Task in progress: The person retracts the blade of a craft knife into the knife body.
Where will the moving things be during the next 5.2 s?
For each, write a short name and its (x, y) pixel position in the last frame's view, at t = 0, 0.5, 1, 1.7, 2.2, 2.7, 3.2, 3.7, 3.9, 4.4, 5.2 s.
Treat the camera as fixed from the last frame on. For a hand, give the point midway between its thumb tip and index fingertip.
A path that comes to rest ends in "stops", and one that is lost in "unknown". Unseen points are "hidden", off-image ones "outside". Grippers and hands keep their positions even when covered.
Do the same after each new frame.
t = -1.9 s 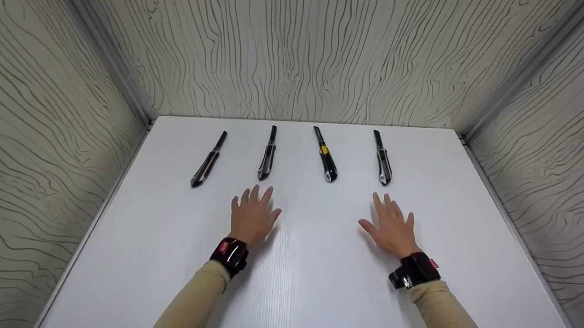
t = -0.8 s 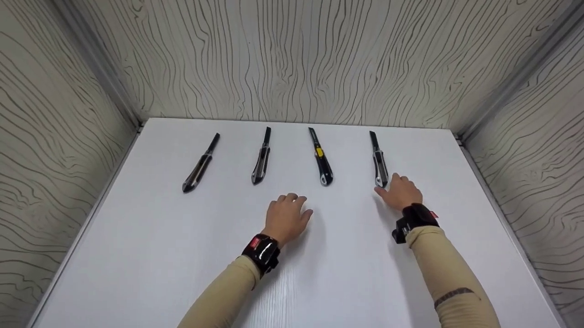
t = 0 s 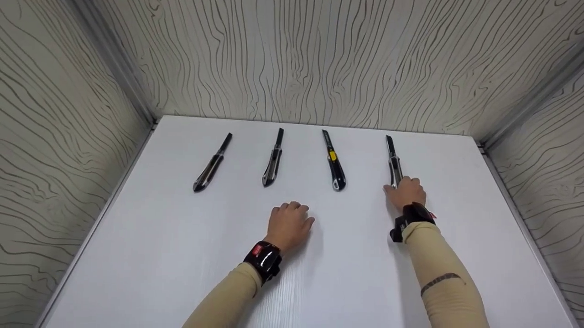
silver and black craft knife: (395, 169) (395, 171) (388, 175) (354, 183) (335, 196) (330, 199) (325, 205) (330, 210) stops
left hand: (316, 222) (311, 222) (315, 220) (341, 215) (346, 214) (340, 217) (334, 224) (336, 231) (335, 232) (336, 238) (334, 239)
right hand: (400, 196) (403, 200) (399, 205) (365, 209) (349, 220) (339, 225) (341, 209) (331, 204) (331, 203) (335, 200) (332, 198)

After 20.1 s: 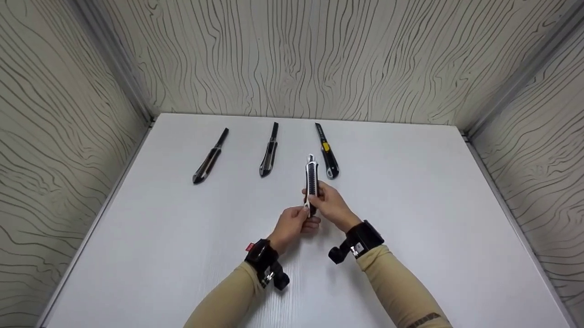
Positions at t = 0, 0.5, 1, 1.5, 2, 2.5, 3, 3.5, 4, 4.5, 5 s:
silver and black craft knife: (311, 185) (315, 188) (329, 192) (349, 192) (368, 192) (385, 192) (392, 193) (396, 192) (399, 193) (400, 194) (398, 188)
left hand: (319, 219) (323, 222) (334, 226) (352, 227) (369, 229) (363, 226) (358, 225) (354, 224) (351, 224) (338, 219) (311, 206)
right hand: (315, 199) (319, 201) (332, 204) (352, 204) (371, 205) (389, 204) (398, 204) (401, 203) (407, 204) (411, 200) (382, 192)

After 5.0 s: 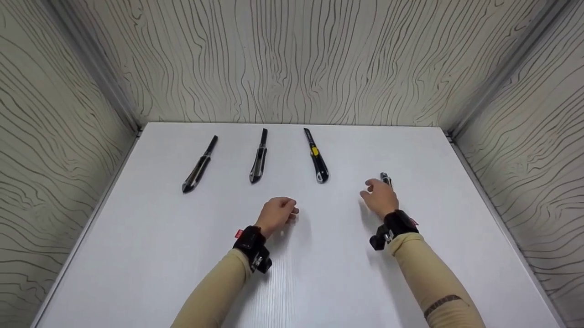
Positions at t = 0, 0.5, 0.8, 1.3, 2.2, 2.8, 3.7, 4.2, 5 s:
black and yellow craft knife: (318, 159) (318, 159) (318, 159) (316, 156) (316, 156) (319, 160) (308, 167) (303, 171) (306, 177)
left hand: (302, 211) (289, 209) (290, 210) (289, 210) (290, 212) (296, 210) (318, 208) (316, 211) (315, 217)
right hand: (371, 195) (343, 187) (335, 181) (328, 179) (328, 177) (332, 183) (316, 191) (311, 197) (316, 184)

